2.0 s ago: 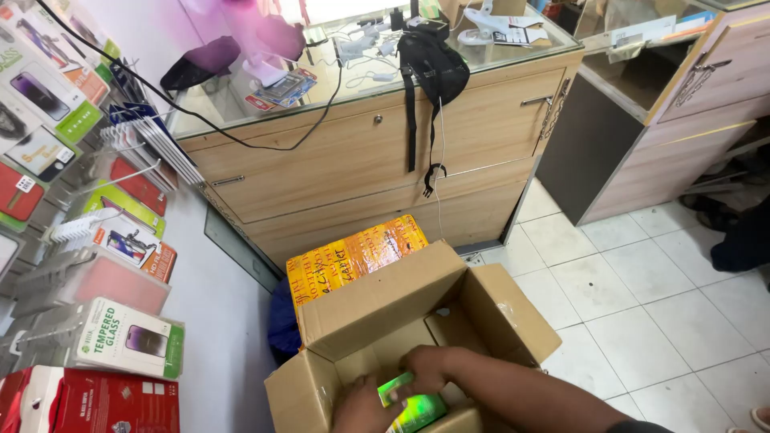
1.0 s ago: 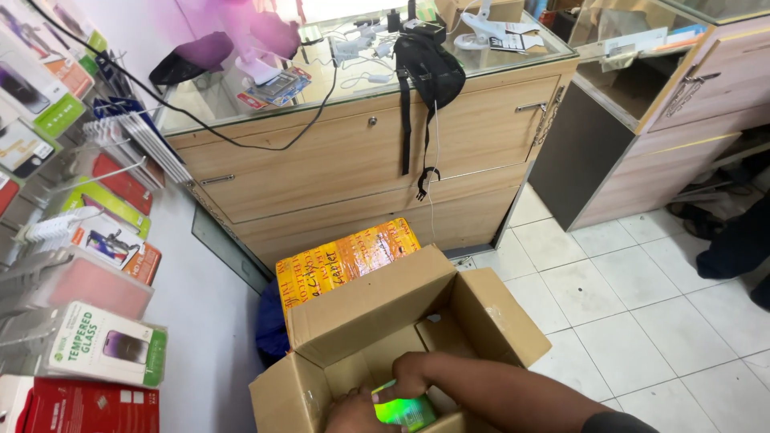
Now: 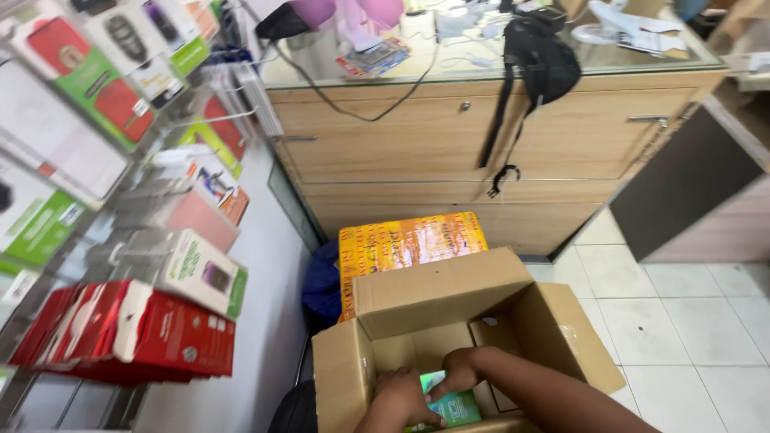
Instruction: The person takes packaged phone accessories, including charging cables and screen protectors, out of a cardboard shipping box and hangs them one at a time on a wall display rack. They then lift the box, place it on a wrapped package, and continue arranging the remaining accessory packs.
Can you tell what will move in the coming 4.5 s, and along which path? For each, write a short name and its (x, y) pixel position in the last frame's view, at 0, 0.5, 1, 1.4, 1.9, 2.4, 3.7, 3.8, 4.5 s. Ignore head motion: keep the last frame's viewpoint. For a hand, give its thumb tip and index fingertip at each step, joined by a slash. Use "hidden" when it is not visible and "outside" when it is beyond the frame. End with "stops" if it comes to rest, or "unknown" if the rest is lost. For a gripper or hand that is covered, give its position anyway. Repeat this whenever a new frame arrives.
green holographic screen protector packs: (445, 401) (421, 387) stops
bunch of red packs with white tabs: (178, 333) (178, 333) (164, 316) (164, 325) (218, 327) (332, 340) (426, 336) (428, 334) (423, 332)
left hand: (439, 428)/(412, 385) (377, 346)/(357, 327) (192, 334)/(170, 344) (192, 334)/(172, 330) (238, 336)/(210, 322) (271, 338)/(261, 305) (421, 331)/(407, 327) (419, 332)/(406, 328) (397, 332)/(395, 333)
right hand: (430, 403)/(455, 391) (385, 343)/(380, 341) (280, 371)/(280, 366) (250, 384)/(245, 379) (279, 329)/(287, 301) (375, 330)/(370, 311) (435, 323)/(429, 320) (434, 327)/(428, 315) (434, 350)/(437, 349)

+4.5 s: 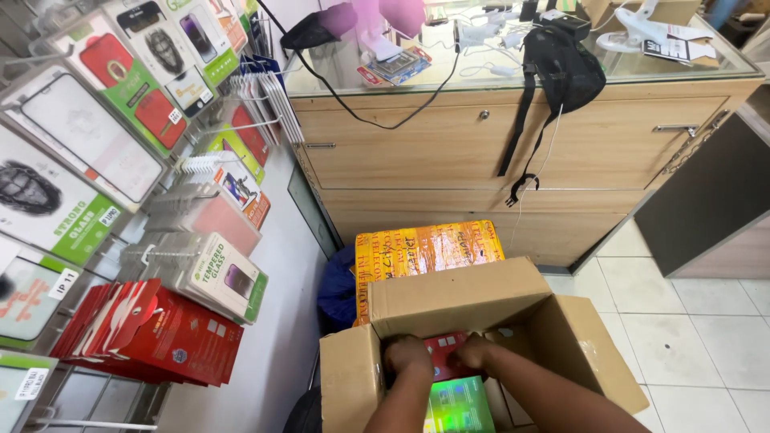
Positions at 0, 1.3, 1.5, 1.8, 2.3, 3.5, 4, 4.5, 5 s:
bunch of red packs with white tabs: (440, 355) (438, 366) (435, 373) (435, 417) stops
bunch of red-pink screen protector packs: (186, 337) (186, 337) (186, 337) (186, 337) (186, 337) (174, 331) (193, 331) (230, 323) (354, 339)
left hand: (413, 352)/(411, 351) (434, 375)/(424, 364) (432, 378)/(426, 368) (391, 366)/(377, 348) (213, 369)/(161, 394) (195, 352)/(159, 366) (205, 351)/(184, 343) (240, 345)/(210, 325) (298, 330)/(286, 297)
right hand: (451, 373)/(455, 371) (435, 369)/(429, 358) (441, 376)/(434, 372) (387, 352)/(386, 357) (247, 375)/(240, 360) (225, 353)/(227, 362) (229, 345)/(222, 353) (263, 336)/(264, 318) (384, 329)/(385, 299)

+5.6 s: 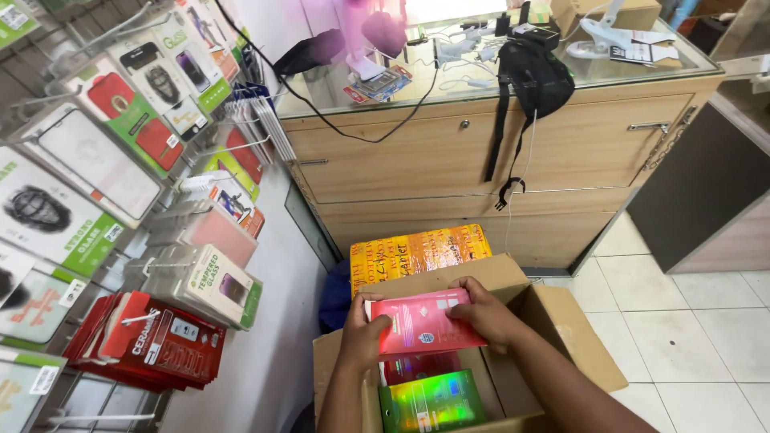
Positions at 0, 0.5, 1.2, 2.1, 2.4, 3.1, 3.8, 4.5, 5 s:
bunch of red-pink screen protector packs: (423, 321) (422, 320) (439, 334) (428, 343) (427, 346) (431, 348) (402, 351) stops
bunch of red Ceramics packs with orange and white tabs: (166, 339) (166, 339) (166, 339) (166, 339) (166, 339) (166, 339) (166, 339) (189, 309) (187, 312)
left hand: (389, 319)/(382, 300) (441, 345)/(410, 290) (413, 332)/(395, 303) (432, 366)/(413, 350) (435, 354)/(420, 357) (435, 352)/(431, 348) (281, 331)/(255, 333) (214, 318)/(183, 334) (205, 319)/(176, 329)
right hand: (449, 311)/(449, 294) (452, 323)/(439, 313) (468, 326)/(467, 325) (437, 343)/(432, 343) (438, 338)/(432, 337) (424, 344)/(428, 340) (330, 347)/(331, 339) (277, 385)/(273, 382) (276, 389)/(278, 385)

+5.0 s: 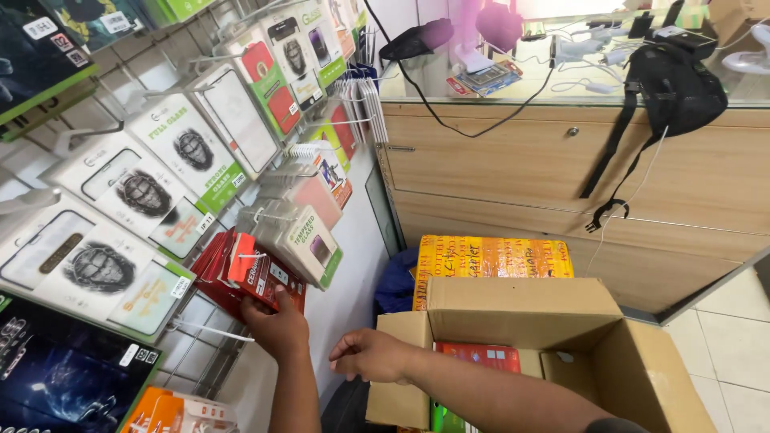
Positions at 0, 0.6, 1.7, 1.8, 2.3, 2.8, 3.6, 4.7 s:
bunch of red Ceramics packs with orange and white tabs: (267, 277) (299, 283) (467, 320) (477, 322) (492, 334) (475, 339) (485, 345) (498, 359)
left hand: (280, 286)/(254, 289) (306, 299)/(283, 297) (485, 342)/(473, 286) (494, 339)/(484, 296) (511, 363)/(490, 305) (433, 355)/(454, 297) (456, 338)/(448, 315) (475, 359)/(465, 337)
right hand: (333, 368)/(334, 364) (344, 326)/(340, 335) (503, 326)/(498, 322) (513, 332)/(507, 333) (518, 339)/(497, 326) (504, 337)/(495, 320) (509, 329)/(516, 314) (506, 353)/(504, 355)

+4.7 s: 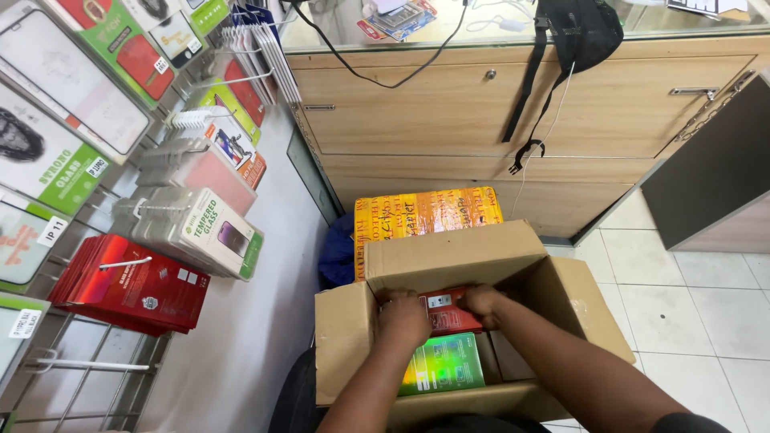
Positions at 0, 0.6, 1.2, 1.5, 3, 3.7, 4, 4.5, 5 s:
bunch of red Ceramics packs with orange and white tabs: (442, 312) (429, 318) (426, 319) (424, 319) (402, 340) stops
bunch of glossy red screen protector packs: (147, 284) (147, 284) (147, 284) (147, 284) (147, 284) (129, 284) (134, 285) (194, 282) (335, 273)
left hand: (419, 318)/(409, 298) (420, 334)/(410, 321) (429, 336)/(414, 318) (429, 335)/(415, 321) (351, 294)/(341, 282) (176, 300)/(127, 321) (157, 298)/(137, 306) (200, 303)/(185, 295) (315, 284)/(257, 264)
right hand: (450, 304)/(448, 306) (440, 314)/(438, 314) (438, 312)/(435, 313) (436, 310)/(431, 312) (374, 326)/(368, 314) (223, 346)/(223, 335) (213, 348)/(219, 337) (240, 293)/(223, 287) (381, 270)/(374, 261)

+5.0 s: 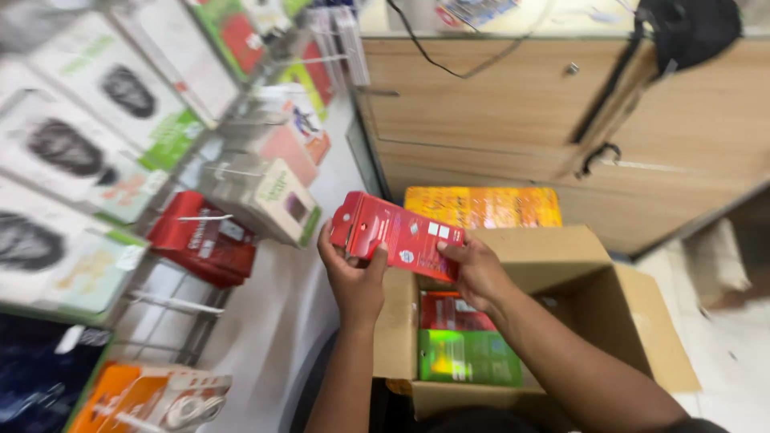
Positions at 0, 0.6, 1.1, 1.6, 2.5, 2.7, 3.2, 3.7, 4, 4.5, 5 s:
bunch of glossy red screen protector packs: (398, 238) (507, 302) (466, 297) (472, 283) (481, 277) (488, 288) (458, 303) (477, 301) (477, 301) (477, 301) hidden
bunch of red Ceramics screen protector packs: (214, 241) (214, 241) (214, 241) (214, 241) (214, 241) (214, 241) (214, 241) (209, 232) (229, 231) (347, 249) (469, 291)
left hand: (380, 246)/(328, 221) (478, 318)/(465, 303) (468, 320)/(451, 303) (466, 317)/(448, 305) (466, 298)/(455, 289) (459, 278)/(455, 277) (253, 306)/(222, 320) (234, 240)/(202, 250) (233, 234)/(215, 226) (333, 253)/(315, 235) (433, 286)/(421, 257)
right hand: (440, 243)/(432, 233) (520, 299)/(516, 297) (464, 304)/(464, 304) (466, 290)/(456, 292) (464, 291)/(456, 291) (470, 283)/(462, 284) (474, 291)/(471, 282) (463, 310)/(467, 299) (382, 300)/(389, 279) (378, 261)/(378, 248) (499, 283)/(501, 268)

